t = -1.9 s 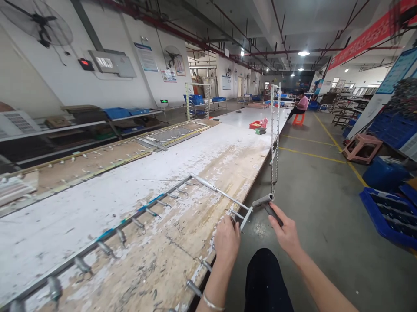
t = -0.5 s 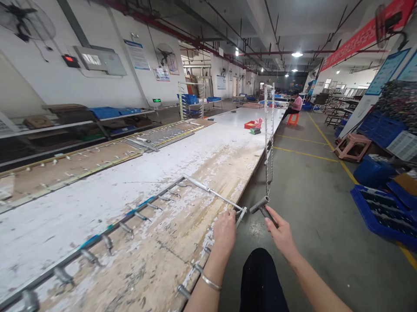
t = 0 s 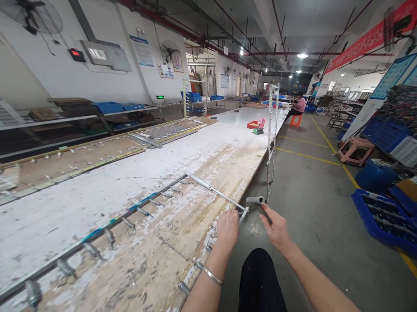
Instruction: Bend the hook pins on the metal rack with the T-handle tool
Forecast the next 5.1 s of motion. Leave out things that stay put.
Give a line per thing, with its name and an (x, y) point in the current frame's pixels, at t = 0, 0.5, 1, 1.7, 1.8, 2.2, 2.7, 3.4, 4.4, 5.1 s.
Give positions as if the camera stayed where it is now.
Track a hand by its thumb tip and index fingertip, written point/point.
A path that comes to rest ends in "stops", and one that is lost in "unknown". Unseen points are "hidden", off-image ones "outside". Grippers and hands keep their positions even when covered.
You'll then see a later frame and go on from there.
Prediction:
grey metal T-handle tool: (259, 205) (256, 208) (260, 204) (263, 203) (252, 210) (253, 209) (260, 200) (261, 201) (257, 199) (261, 202)
left hand: (233, 217)/(236, 218) (234, 216)/(237, 216) (237, 217)/(239, 218) (236, 217)/(239, 218) (236, 216)/(239, 217) (236, 216)/(239, 217) (237, 215)/(239, 216) (237, 215)/(240, 214) (236, 214)/(239, 212) (240, 209)/(240, 213)

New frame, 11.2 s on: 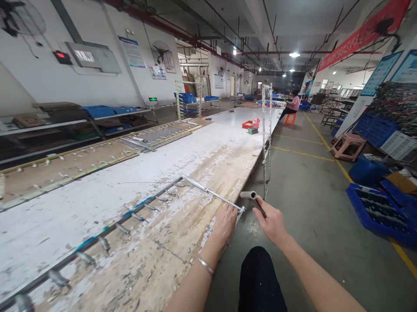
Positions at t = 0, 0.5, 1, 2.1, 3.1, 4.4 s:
grey metal T-handle tool: (253, 199) (246, 207) (253, 198) (246, 205) (253, 198) (263, 198)
right hand: (254, 212)/(250, 200) (253, 214)/(249, 203) (255, 210)/(251, 199) (254, 211)/(250, 200) (257, 210)/(253, 198) (263, 208)/(262, 199)

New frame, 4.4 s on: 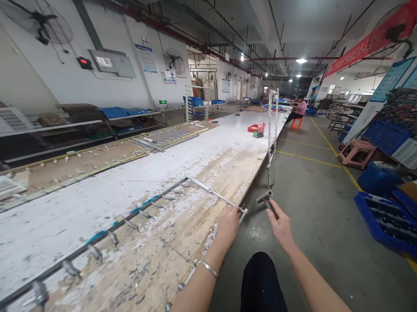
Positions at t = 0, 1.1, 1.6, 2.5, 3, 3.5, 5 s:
grey metal T-handle tool: (267, 201) (276, 221) (248, 227) (174, 245) outside outside outside
left hand: (237, 213)/(240, 213) (232, 223)/(230, 212) outside outside outside outside outside
right hand: (268, 211)/(266, 201) (275, 229)/(278, 220) unknown

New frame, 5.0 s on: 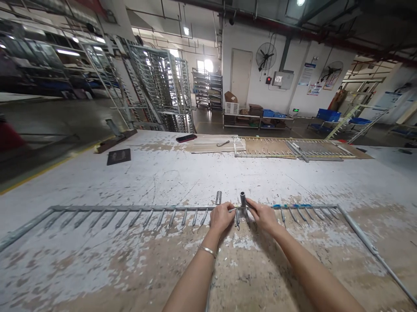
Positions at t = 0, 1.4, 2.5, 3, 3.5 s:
grey metal T-handle tool: (244, 203) (249, 194) (245, 205) (249, 195) (246, 203)

